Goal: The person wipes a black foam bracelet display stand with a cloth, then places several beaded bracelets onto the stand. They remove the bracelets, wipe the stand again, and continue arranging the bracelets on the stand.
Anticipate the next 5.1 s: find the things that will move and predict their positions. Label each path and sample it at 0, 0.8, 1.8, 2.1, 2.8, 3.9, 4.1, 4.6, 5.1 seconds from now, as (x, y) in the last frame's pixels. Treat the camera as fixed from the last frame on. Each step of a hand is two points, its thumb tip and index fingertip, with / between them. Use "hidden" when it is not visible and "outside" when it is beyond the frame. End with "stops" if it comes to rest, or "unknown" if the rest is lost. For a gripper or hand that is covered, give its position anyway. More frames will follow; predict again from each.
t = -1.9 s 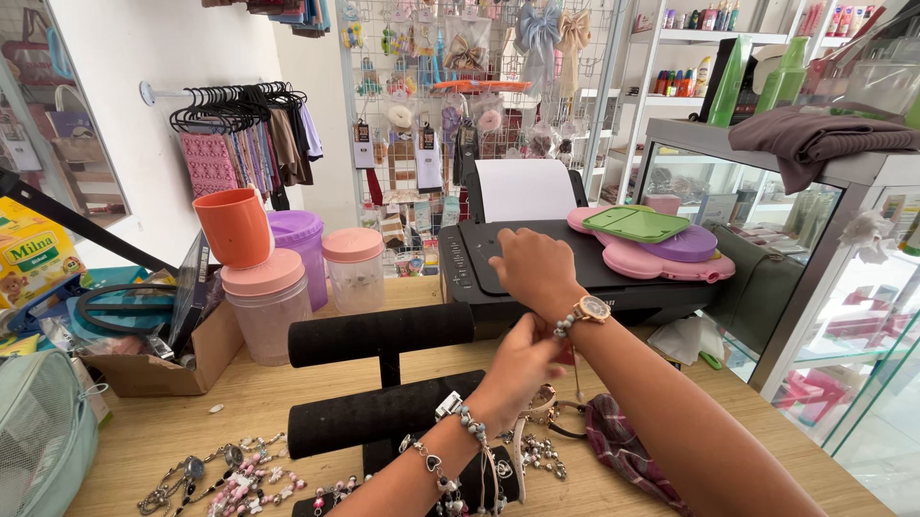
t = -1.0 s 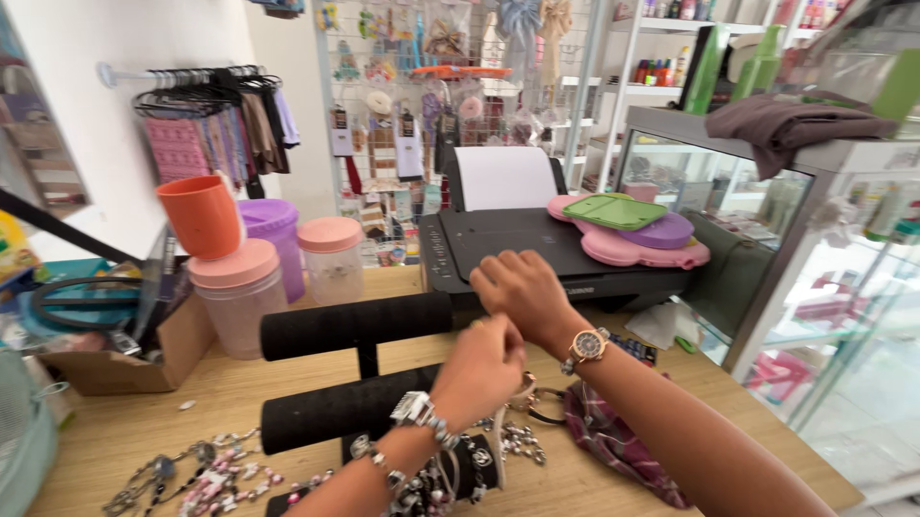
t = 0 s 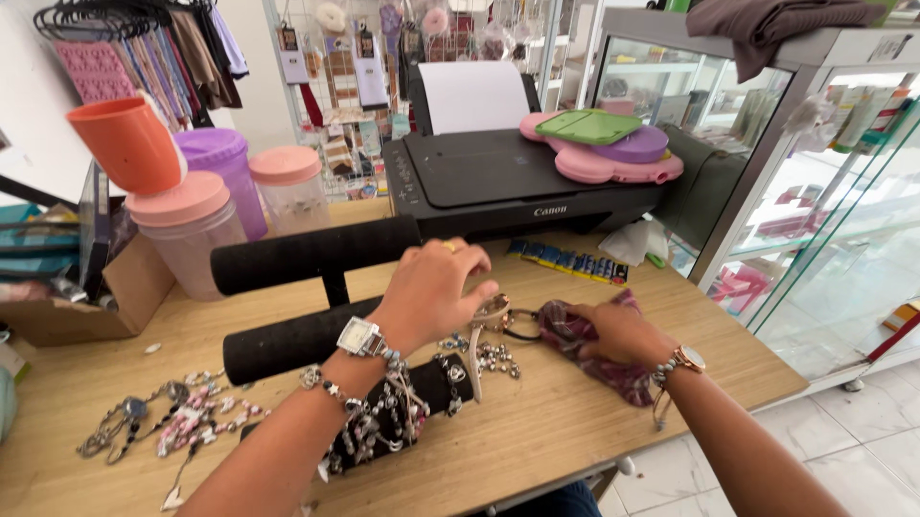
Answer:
maroon plaid cloth: (592, 349) (268, 342) (289, 338) (258, 367) (448, 318) (267, 236) (231, 222) (322, 243) (394, 214)
black three-tier bracelet stand: (333, 333) (351, 348) (334, 341) (353, 333) (354, 333) (349, 337) (356, 331) (357, 328) (368, 330)
left hand: (495, 289)/(482, 270) (298, 310)/(286, 300) (269, 293)/(269, 295) (268, 305)/(278, 314) (259, 289)/(268, 328) (267, 273)/(248, 247) (282, 265)/(273, 240) (285, 268)/(278, 240) (365, 364)/(332, 295)
right hand: (584, 356)/(574, 309) (331, 346)/(298, 314) (370, 302)/(359, 278) (318, 359)/(298, 318) (472, 290)/(466, 272) (392, 224)/(370, 190) (348, 256)/(304, 258) (407, 280)/(371, 287) (470, 240)/(439, 235)

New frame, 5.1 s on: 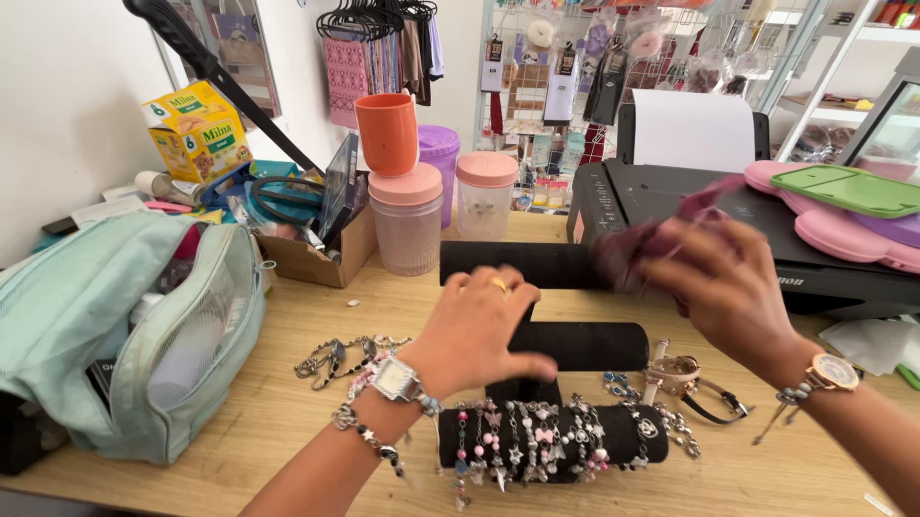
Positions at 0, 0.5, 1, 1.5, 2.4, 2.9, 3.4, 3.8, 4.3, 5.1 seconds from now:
maroon plaid cloth: (661, 247) (670, 311) (593, 339) (593, 347) (633, 394) (812, 426) (848, 451) (880, 457) (904, 476) (904, 476)
black three-tier bracelet stand: (553, 346) (530, 346) (531, 360) (527, 358) (532, 355) (534, 351) (539, 354) (538, 353) (527, 352) (575, 340)
pale pink strap watch: (667, 373) (667, 373) (667, 373) (667, 373) (667, 373) (667, 373) (696, 369) (755, 357) (803, 394) (803, 394)
bunch of silver and blue bracelets: (677, 431) (677, 431) (677, 431) (677, 431) (677, 431) (677, 431) (672, 420) (712, 400) (707, 365) (707, 365)
left hand: (545, 379)/(523, 302) (501, 374)/(515, 318) (507, 370)/(516, 271) (507, 370)/(522, 265) (515, 370)/(527, 261) (698, 371)/(709, 312) (652, 344)/(653, 307) (604, 318)/(604, 280) (440, 279)/(428, 265) (502, 334)/(471, 326)
right hand: (680, 285)/(650, 271) (672, 290)/(668, 262) (562, 334)/(561, 311) (567, 364)/(560, 320) (606, 354)/(574, 341) (809, 391)/(801, 355) (600, 399)/(598, 367) (684, 377)/(675, 351) (620, 385)/(597, 340) (661, 352)/(677, 370)

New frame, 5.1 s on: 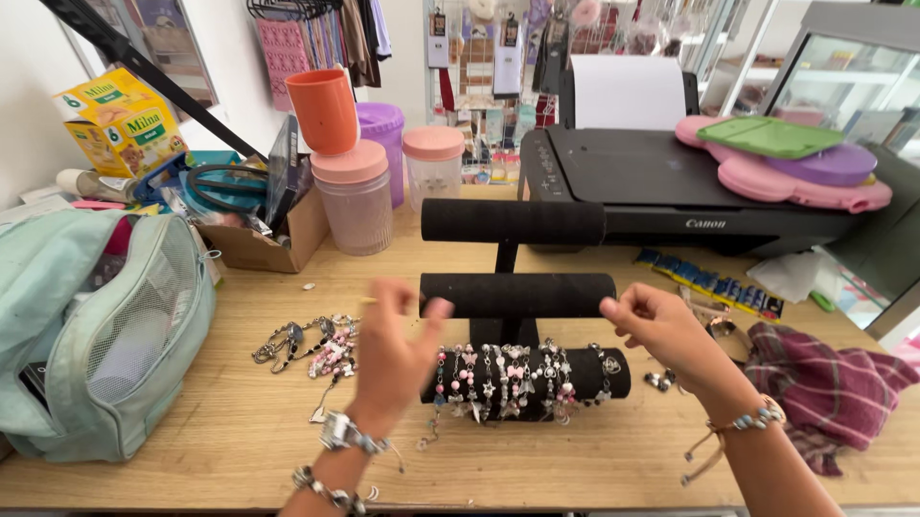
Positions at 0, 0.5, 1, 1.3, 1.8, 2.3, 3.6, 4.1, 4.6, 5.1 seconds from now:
silver heart charm bracelet: (609, 368) (599, 373) (619, 372) (616, 359) (652, 346) hidden hidden hidden hidden hidden
star charm beaded bracelet: (562, 379) (562, 379) (562, 379) (562, 379) (562, 379) (562, 379) (586, 368) (609, 365) (616, 369) (647, 335)
left hand: (446, 302)/(416, 299) (594, 422)/(568, 346) (590, 421)/(564, 350) (630, 392)/(590, 336) (584, 335)/(593, 333) (550, 374)/(538, 341) (545, 388)/(538, 349) (569, 385)/(570, 334) (596, 367)/(601, 341) (583, 355)/(588, 343)
right hand: (602, 305)/(618, 320) (599, 417)/(585, 346) (624, 382)/(612, 355) (620, 364)/(607, 342) (658, 338)/(633, 311) (576, 384)/(571, 342) (579, 398)/(566, 353) (613, 382)/(594, 347) (626, 381)/(612, 347) (663, 336)/(651, 318)

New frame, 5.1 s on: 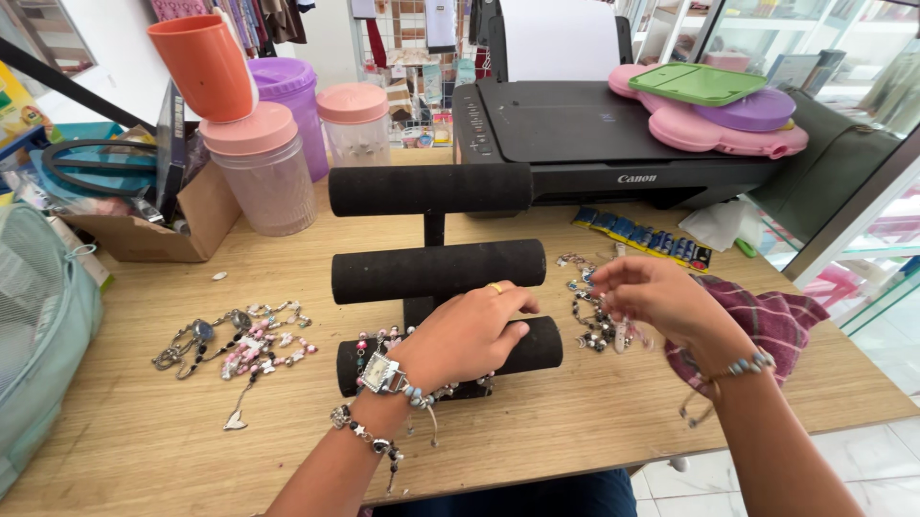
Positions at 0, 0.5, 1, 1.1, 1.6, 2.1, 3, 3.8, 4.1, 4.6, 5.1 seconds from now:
thin silver charm bracelet: (486, 353) (486, 353) (486, 353) (484, 354) (507, 346) (551, 350) (589, 298) hidden hidden hidden hidden
silver and pale bead bracelet: (477, 356) (477, 356) (477, 356) (477, 356) (477, 356) (477, 356) (477, 356) (475, 356) (477, 356) (491, 355) (522, 351)
left hand: (524, 329)/(529, 316) (515, 319)/(525, 307) (479, 358)/(470, 321) (482, 365)/(473, 322) (477, 370)/(467, 327) (506, 363)/(497, 315) (529, 338)/(520, 311) (460, 331)/(451, 332) stops
right hand: (607, 299)/(596, 281) (604, 298)/(587, 277) (513, 363)/(507, 319) (490, 384)/(489, 332) (494, 386)/(484, 323) (574, 340)/(557, 329) (590, 284)/(588, 275) (483, 380)/(478, 329) (488, 386)/(479, 317) (504, 398)/(492, 309) (534, 391)/(523, 314)

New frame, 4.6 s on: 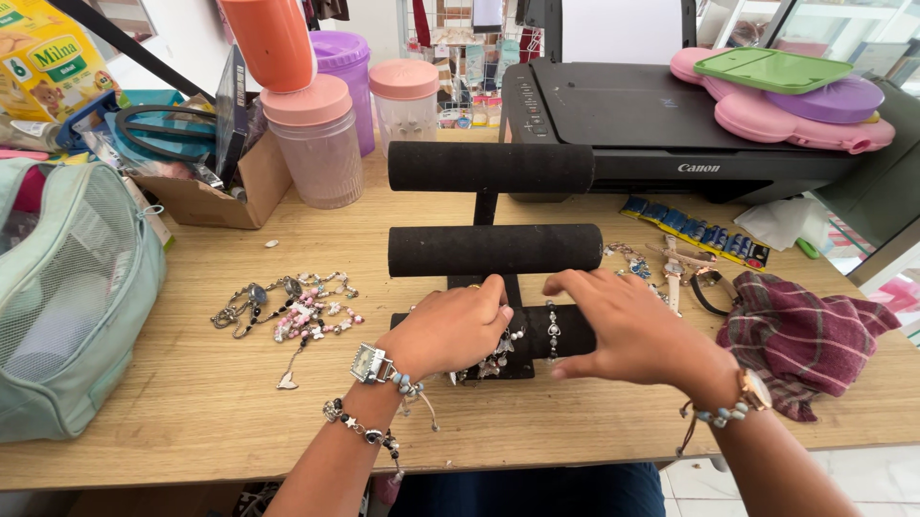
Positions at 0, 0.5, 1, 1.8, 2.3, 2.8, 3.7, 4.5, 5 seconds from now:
silver and pale bead bracelet: (552, 330) (581, 330) (606, 331) (618, 328) (675, 305) (672, 173) (589, 238) (540, 127) (483, 177)
left hand: (506, 308)/(492, 309) (505, 308)/(492, 311) (521, 315)/(517, 304) (574, 335)/(608, 307) (598, 316)/(614, 301) (601, 195)/(616, 189) (575, 277)/(602, 285) (616, 107)/(549, 35) (552, 75)/(500, 22)
right hand: (552, 377)/(542, 288) (582, 373)/(573, 296) (596, 363)/(586, 311) (600, 346)/(626, 344) (676, 295)/(666, 297) (658, 186)/(624, 150) (564, 281)/(524, 195) (582, 171)/(586, 135) (517, 235)/(523, 215)

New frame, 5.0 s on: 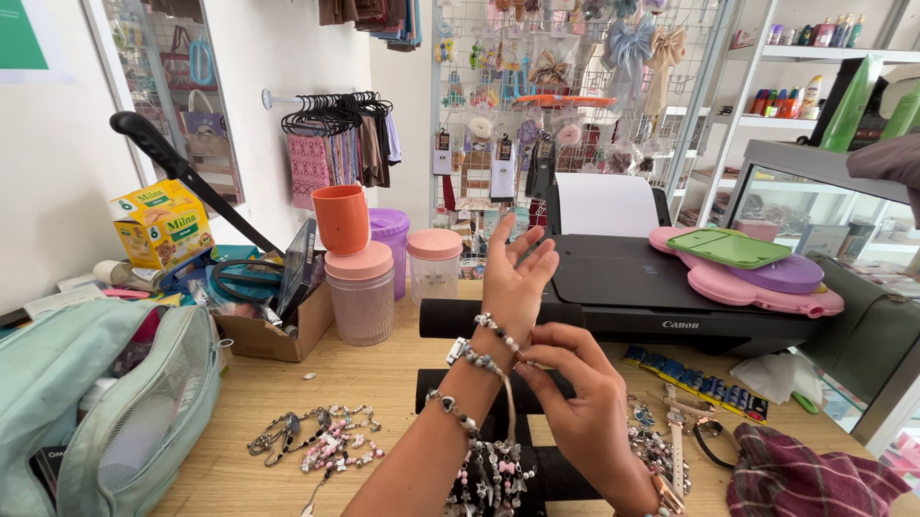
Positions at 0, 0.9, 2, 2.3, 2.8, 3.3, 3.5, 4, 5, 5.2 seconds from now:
left hand: (550, 253)/(513, 215) (576, 308)/(577, 289) (574, 240)/(577, 214) (574, 234)/(564, 197) (581, 281)/(592, 262) (574, 286)/(585, 260) (572, 277)/(579, 256) (561, 244)/(563, 218) (523, 283)/(520, 264) (464, 346)/(471, 327)
right hand: (525, 372)/(529, 356) (532, 354)/(541, 338) (508, 349)/(519, 340) (501, 358)/(510, 347) (482, 357)/(501, 320) (499, 344)/(511, 303) (513, 333)/(521, 318) (514, 344)/(522, 327) (514, 358)/(523, 347) (513, 371)/(521, 361)

